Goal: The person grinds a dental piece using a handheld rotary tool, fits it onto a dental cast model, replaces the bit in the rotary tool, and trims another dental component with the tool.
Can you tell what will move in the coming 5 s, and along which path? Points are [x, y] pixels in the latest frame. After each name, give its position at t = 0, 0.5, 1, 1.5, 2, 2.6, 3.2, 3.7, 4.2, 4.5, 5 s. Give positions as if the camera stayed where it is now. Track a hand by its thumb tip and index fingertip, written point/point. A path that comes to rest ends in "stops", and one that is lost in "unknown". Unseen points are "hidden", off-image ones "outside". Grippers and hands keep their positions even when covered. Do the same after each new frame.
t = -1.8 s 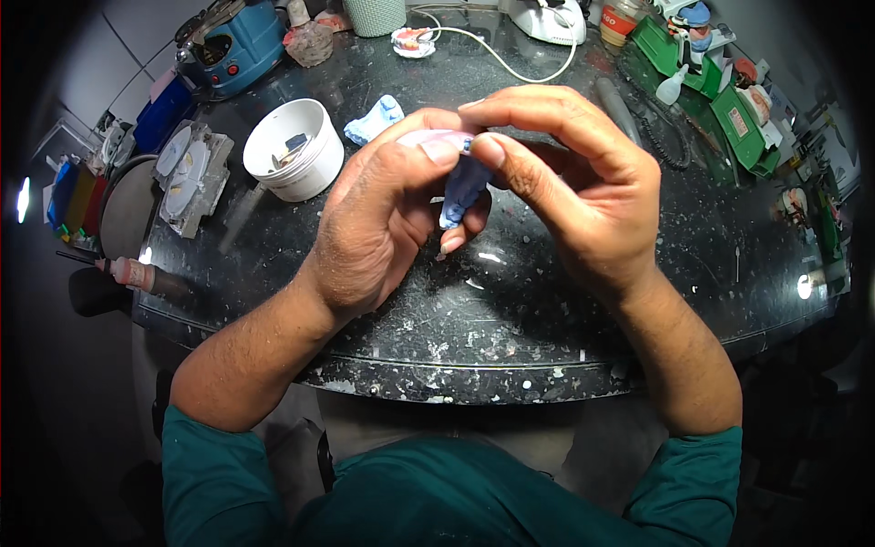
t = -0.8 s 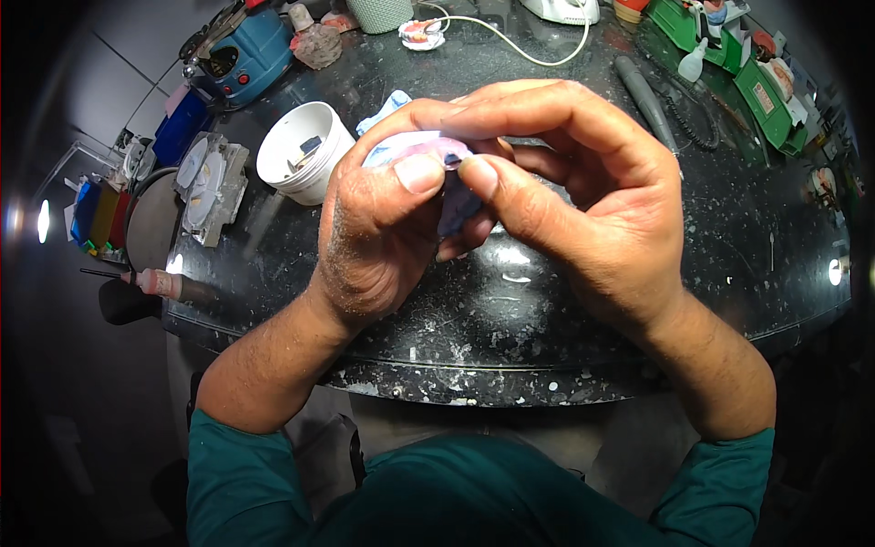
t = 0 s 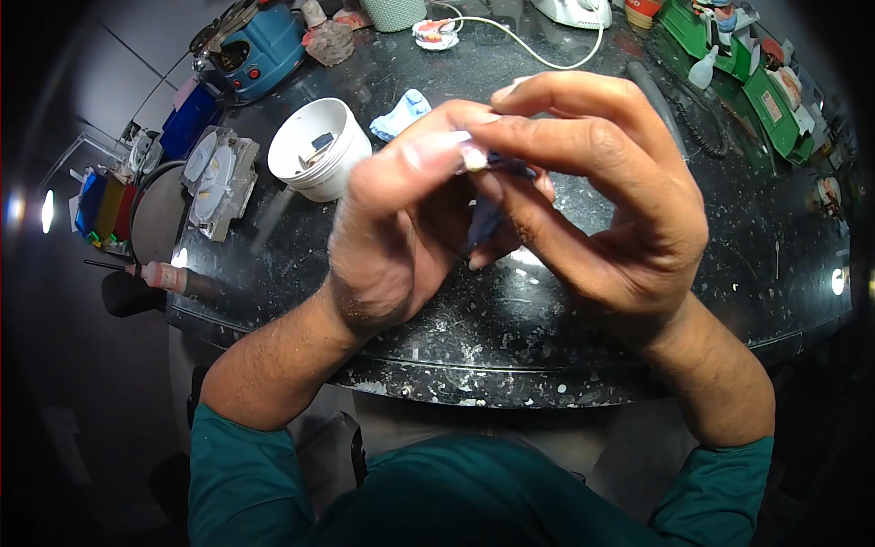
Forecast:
blue dental arch cast: [484, 191] [455, 167] [460, 166] [466, 174] [458, 184] [454, 195] [457, 196] [469, 220] [465, 224] [462, 221] [455, 219]
small pink partial denture: [472, 155] [463, 153] [469, 149] [449, 175] [444, 180] [447, 195] [460, 172] [468, 181] [467, 184] [458, 183] [434, 208]
left hand: [411, 126]/[519, 136] [397, 118]/[494, 112] [412, 130]/[496, 124] [431, 181]/[521, 133] [431, 204]/[523, 143] [429, 228]/[522, 181] [438, 138]/[514, 152] [449, 136]/[499, 188] [436, 149]/[496, 205] [438, 147]/[506, 195] [438, 213]/[520, 176]
right hand: [516, 185]/[496, 128] [516, 169]/[492, 125] [513, 162]/[490, 117] [497, 207]/[465, 137] [494, 205]/[477, 122] [493, 221]/[478, 156] [510, 200]/[489, 152] [497, 203]/[485, 164] [502, 203]/[487, 171] [498, 208]/[483, 171] [485, 237]/[472, 194]

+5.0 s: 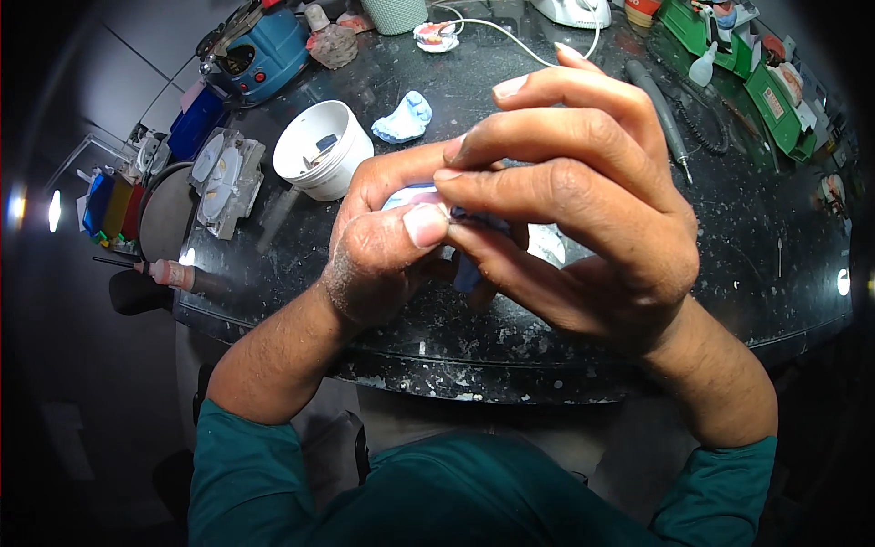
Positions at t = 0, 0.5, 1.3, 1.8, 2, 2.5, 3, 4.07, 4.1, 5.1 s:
blue dental arch cast: [451, 212] [459, 207] [449, 203] [474, 205] [486, 204] [440, 211] [433, 217] stops
small pink partial denture: [431, 201] [449, 183] [437, 180] [474, 154] [489, 157] [428, 217] [424, 225] [431, 222] [430, 222] [422, 222]
left hand: [432, 204]/[516, 173] [435, 185]/[507, 193] [423, 193]/[508, 176] [445, 133]/[511, 180] [448, 128]/[513, 180] [422, 240]/[499, 220] [390, 268]/[493, 225] [410, 264]/[498, 204] [412, 265]/[500, 204] [395, 258]/[491, 220]
right hand: [481, 230]/[465, 187] [494, 221]/[466, 117] [488, 214]/[460, 112] [498, 168]/[466, 104] [519, 160]/[473, 104] [495, 250]/[466, 101] [482, 268]/[460, 119] [493, 268]/[466, 111] [494, 272]/[467, 111] [485, 263]/[467, 118]

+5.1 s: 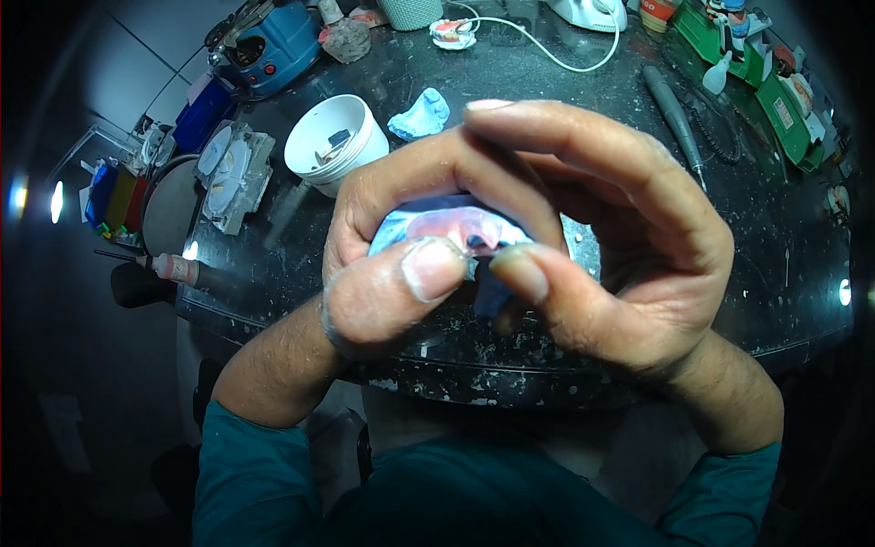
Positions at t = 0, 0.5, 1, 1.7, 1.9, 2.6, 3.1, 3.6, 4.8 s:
blue dental arch cast: [462, 226] [454, 237] [452, 251] [460, 247] [471, 239] [522, 124] [540, 117] [539, 135] [548, 175]
small pink partial denture: [454, 230] [445, 244] [445, 261] [452, 257] [474, 245] [506, 114] [519, 111] [528, 128] [526, 179]
left hand: [433, 272]/[521, 227] [403, 286]/[540, 206] [415, 308]/[537, 193] [422, 277]/[550, 208] [416, 244]/[554, 204] [439, 89]/[450, 72] [465, 135]/[478, 77] [468, 151]/[483, 101] [509, 212]/[496, 148]
right hand: [517, 273]/[507, 119] [513, 311]/[523, 140] [508, 334]/[526, 151] [508, 320]/[526, 147] [506, 323]/[520, 114] [532, 150]/[516, 111] [542, 162]/[533, 87] [534, 187]/[523, 108] [551, 229]/[524, 116]

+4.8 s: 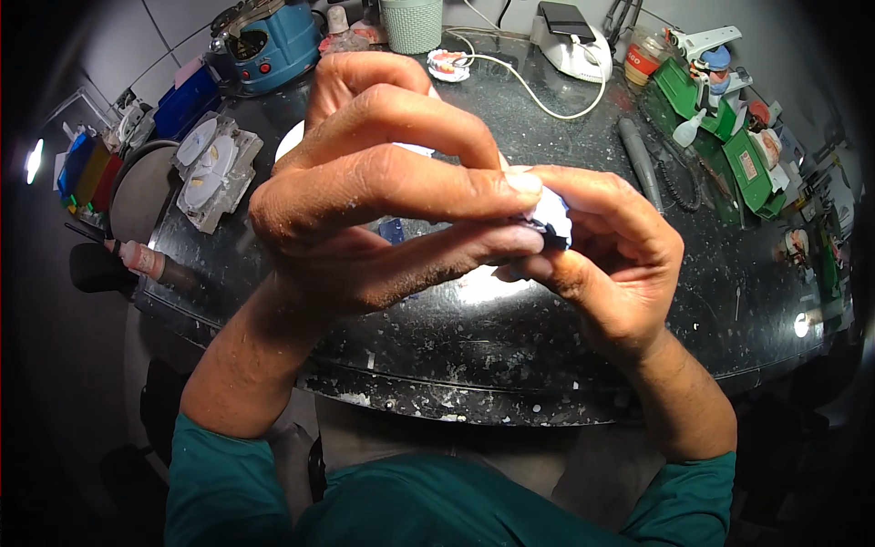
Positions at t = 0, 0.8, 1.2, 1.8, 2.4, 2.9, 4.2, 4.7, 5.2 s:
blue dental arch cast: [543, 219] [545, 219] [540, 218] [531, 206] [545, 207] [532, 201] [531, 182] [536, 182] [520, 172]
small pink partial denture: [525, 220] [514, 220] [506, 215] [510, 202] [524, 207] [510, 197] [503, 181] [498, 181] [514, 147]
left hand: [504, 245]/[510, 193] [481, 256]/[506, 181] [483, 248]/[507, 185] [470, 217]/[507, 178] [478, 225]/[515, 173] [478, 212]/[507, 169] [512, 204]/[536, 147] [506, 206]/[537, 145] [465, 148]/[510, 121]
right hand: [542, 264]/[526, 165] [541, 299]/[535, 177] [527, 288]/[527, 179] [523, 256]/[516, 170] [543, 255]/[535, 157] [532, 250]/[518, 171] [571, 205]/[538, 149] [568, 224]/[541, 145] [565, 159]/[516, 152]

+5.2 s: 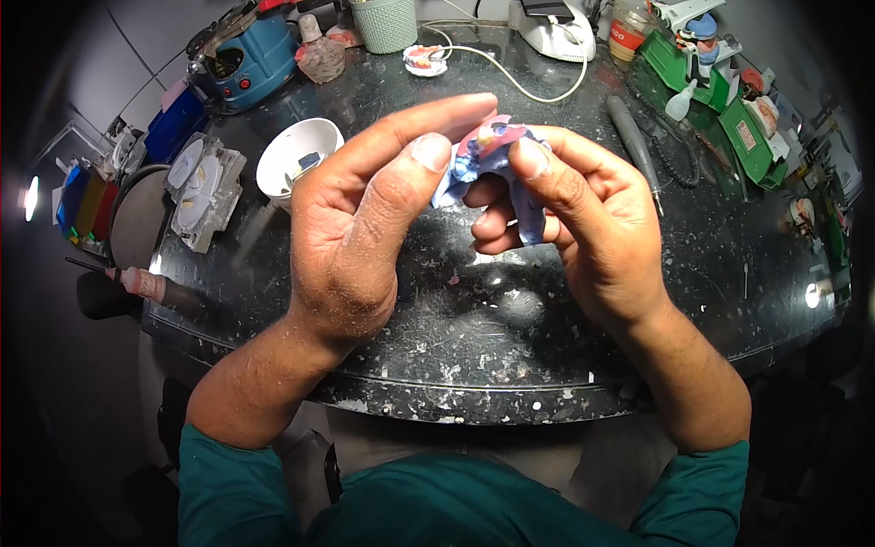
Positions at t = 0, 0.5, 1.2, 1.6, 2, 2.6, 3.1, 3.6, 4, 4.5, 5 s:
blue dental arch cast: [489, 164] [477, 200] [485, 183] [440, 116] [394, 96] [303, 38] [303, 135] [322, 131] [331, 126] [317, 107] [303, 86]
small pink partial denture: [492, 137] [440, 150] [341, 92] hidden hidden hidden [449, 97] [476, 117] stops
thin metal rotary bit: hidden hidden hidden hidden [469, 156] [469, 156] [469, 156] [470, 160] [456, 118] [504, 181] [459, 130]
left hand: [420, 146]/[476, 111] [441, 148]/[520, 163] [489, 171]/[492, 174] [427, 97]/[444, 99] [330, 69]/[407, 73] [301, 47]/[291, 27] [290, 122]/[282, 114] [313, 129]/[305, 115] [320, 128]/[311, 116] unknown
right hand: [535, 144]/[487, 142] [506, 176]/[508, 145] [545, 181]/[541, 167] [556, 139]/[548, 119] [538, 148]/[535, 130] [393, 73]/[401, 64] [458, 94]/[462, 87] [493, 154]/[485, 142] [481, 120]/[475, 133] [544, 154]/[498, 161] [512, 116]/[487, 107]

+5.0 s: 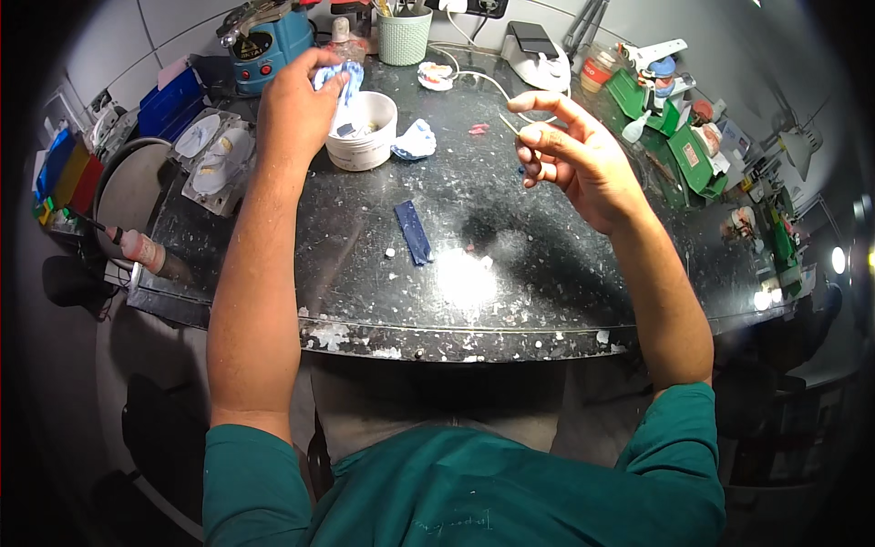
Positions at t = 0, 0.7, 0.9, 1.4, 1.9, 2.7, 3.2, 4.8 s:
blue dental arch cast: [342, 79] [475, 184] [463, 182] [464, 147] [465, 113] stops
gray handheld rotary tool: [593, 142] [593, 142] [593, 142] [593, 142] [594, 149] [594, 158] [630, 130] [565, 160]
thin metal rotary bit: [517, 133] [535, 144] [541, 146] [546, 147] [512, 172] [491, 134] [565, 151] hidden
left hand: [346, 78]/[339, 67] [484, 178]/[480, 157] [479, 171]/[477, 148] [525, 168]/[526, 162] [497, 180]/[489, 197] [474, 141]/[474, 141] [541, 148]/[550, 166] [569, 176]/[574, 200]
right hand: [541, 129]/[519, 122] [560, 136]/[529, 121] [553, 142]/[517, 141] [554, 143]/[515, 141] [567, 132]/[557, 130] [585, 166]/[605, 151] [640, 123]/[615, 131] [592, 162]/[547, 151]

